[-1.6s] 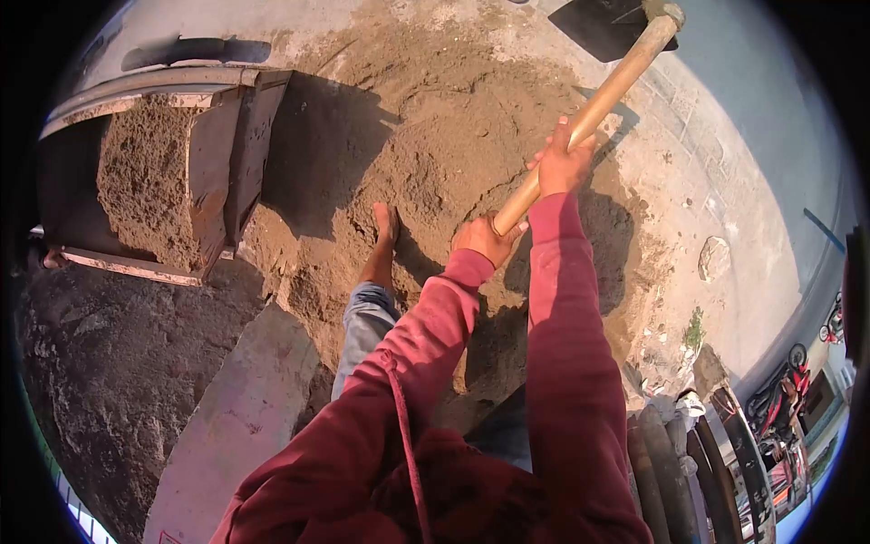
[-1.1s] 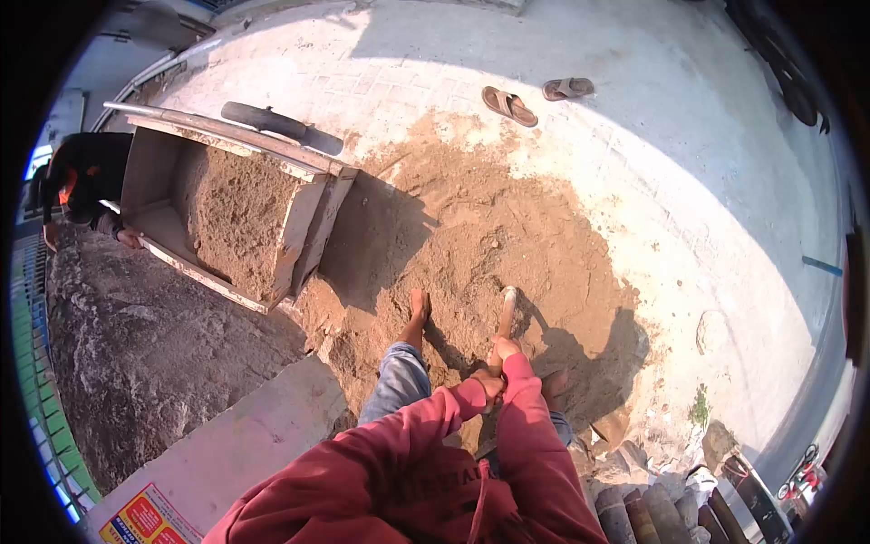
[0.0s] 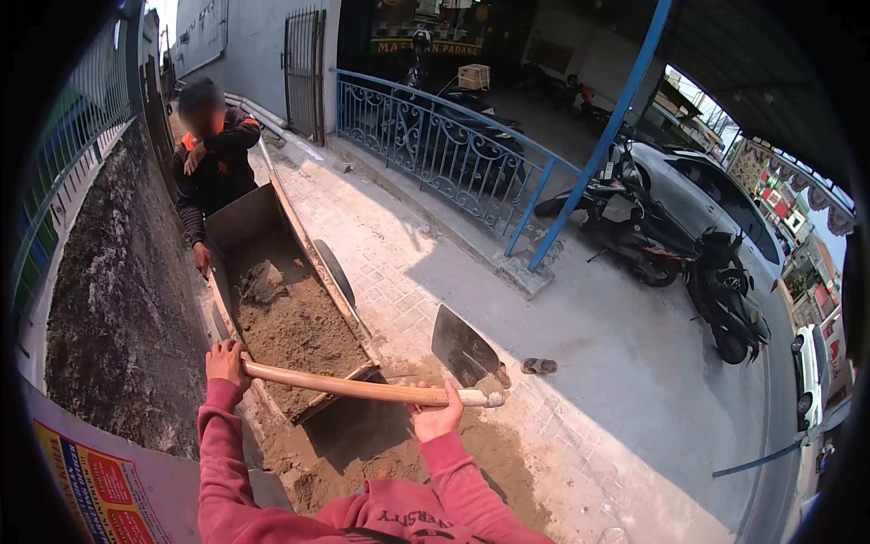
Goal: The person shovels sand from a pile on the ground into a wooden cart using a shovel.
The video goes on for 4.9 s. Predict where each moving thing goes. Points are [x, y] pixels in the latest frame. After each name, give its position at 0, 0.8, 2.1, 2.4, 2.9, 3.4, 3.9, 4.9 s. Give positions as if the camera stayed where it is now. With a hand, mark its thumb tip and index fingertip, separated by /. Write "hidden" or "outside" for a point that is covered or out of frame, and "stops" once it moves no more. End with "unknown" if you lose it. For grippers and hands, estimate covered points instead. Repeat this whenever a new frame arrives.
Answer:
wooden-handled hoe-style shovel: [387, 393] [523, 537] [501, 490] [472, 471] [478, 527] [502, 521] [325, 376] outside
left hand: [249, 376]/[242, 354] [457, 533]/[454, 524] outside [467, 531]/[457, 535] outside [455, 535]/[448, 523] [197, 274]/[202, 263] outside
right hand: [451, 385]/[438, 389] [587, 531]/[576, 536] [524, 445]/[522, 449] [462, 482]/[465, 485] [468, 536]/[468, 538] [537, 502]/[533, 504] [391, 390]/[377, 386] outside

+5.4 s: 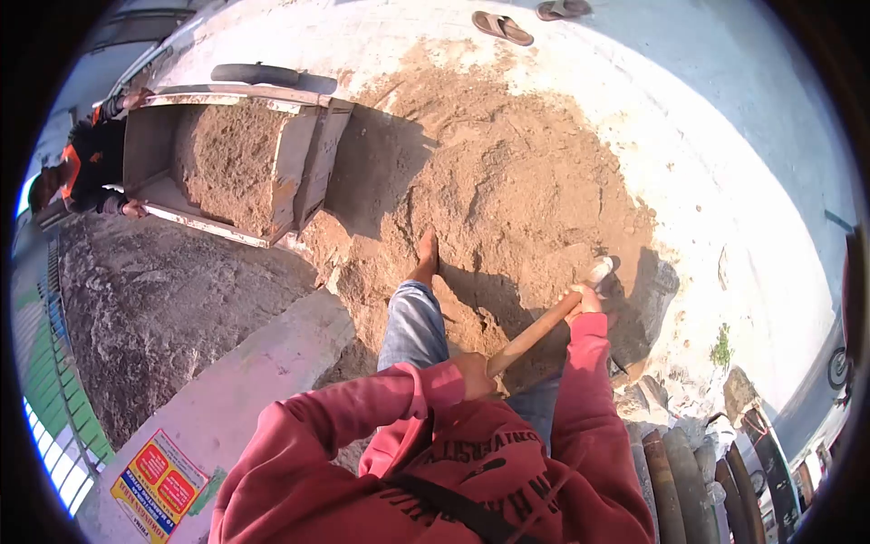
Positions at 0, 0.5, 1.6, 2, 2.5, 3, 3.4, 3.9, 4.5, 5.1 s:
wooden-handled hoe-style shovel: [546, 324] [192, 201] [580, 311] [508, 306] [182, 211] [612, 184] [547, 290] [376, 268] [332, 128] [457, 252]
left hand: [493, 382]/[478, 379] [107, 260]/[106, 255] [565, 367]/[553, 374] [419, 347]/[410, 342] [123, 282]/[114, 269] [556, 274]/[545, 278] [543, 348]/[534, 357] [259, 317]/[262, 306] [289, 296]/[273, 304] [454, 314]/[448, 315]
right hand: [574, 283]/[573, 288] [203, 179]/[208, 180] [557, 320]/[555, 324] [562, 268]/[562, 273] [139, 208]/[151, 201] [585, 208]/[593, 218] [531, 295]/[528, 299] [466, 232]/[467, 238] [333, 44]/[353, 50] [447, 269]/[453, 275]

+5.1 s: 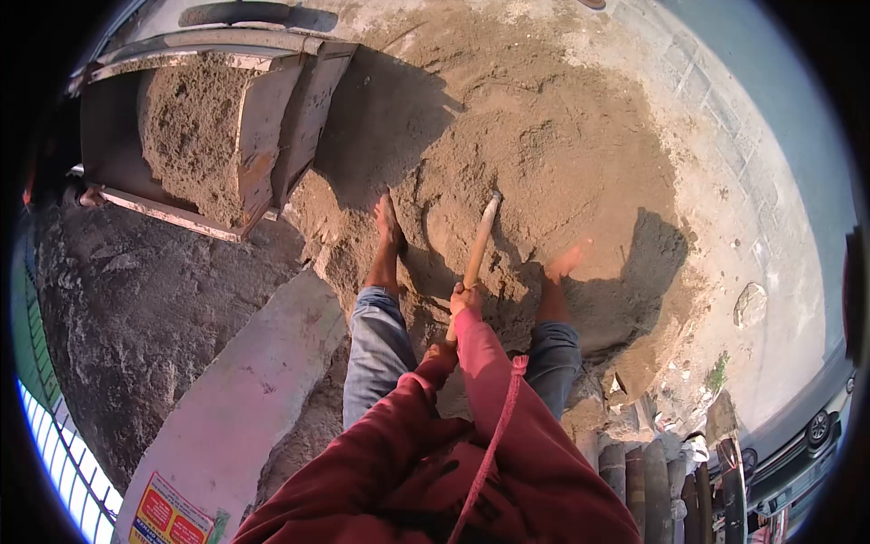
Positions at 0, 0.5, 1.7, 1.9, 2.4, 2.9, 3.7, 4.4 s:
wooden-handled hoe-style shovel: [476, 258] [363, 317] [447, 233] [440, 254] [233, 300] [82, 314] [448, 466] [372, 334]
left hand: [465, 336]/[457, 332] [253, 398]/[256, 375] [441, 307]/[436, 308] [430, 335]/[427, 344] [156, 342]/[156, 331] [96, 330]/[89, 321] [458, 504]/[449, 500] [497, 313]/[509, 313]
right hand: [461, 279]/[467, 285] [454, 255]/[456, 259] [433, 254]/[447, 260] [430, 269]/[432, 273] [318, 242]/[321, 247] [50, 295]/[64, 271] [405, 361]/[422, 345] [367, 390]/[369, 385]

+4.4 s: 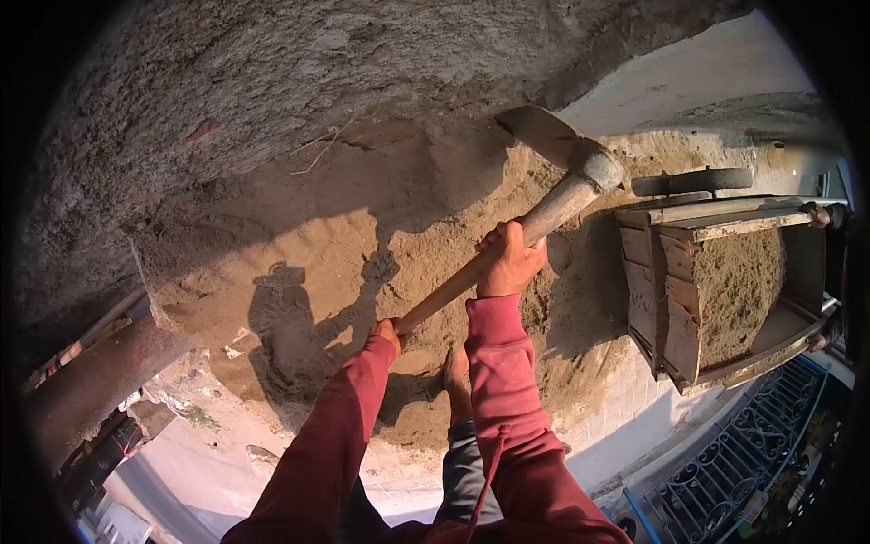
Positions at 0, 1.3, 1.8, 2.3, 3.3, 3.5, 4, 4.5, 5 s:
wooden-handled hoe-style shovel: [523, 234] [400, 290] [398, 393] [665, 508] [712, 517] outside outside [608, 537] [453, 360]
left hand: [414, 331]/[399, 330] [370, 385]/[358, 391] [378, 490]/[352, 470] unknown
right hand: [512, 224]/[512, 229] [408, 258]/[413, 270] [409, 330]/[411, 339] [651, 398]/[649, 405] outside outside outside [651, 532]/[645, 526] [461, 350]/[455, 354]

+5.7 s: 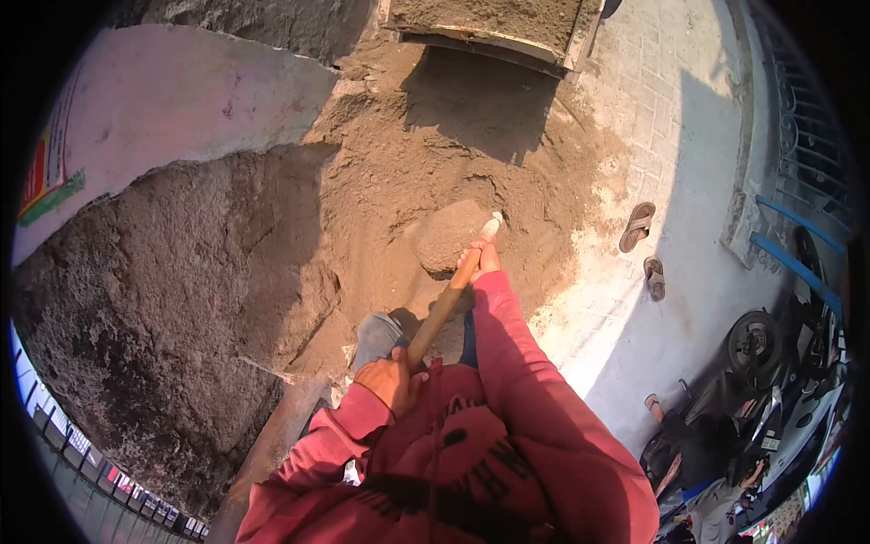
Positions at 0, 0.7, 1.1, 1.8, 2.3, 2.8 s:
wooden-handled hoe-style shovel: [455, 288] [553, 161] hidden [485, 299] [493, 308] [543, 197]
left hand: [423, 377]/[400, 357] [476, 12]/[488, 3] unknown
right hand: [474, 242]/[473, 245] [590, 228]/[583, 225] unknown

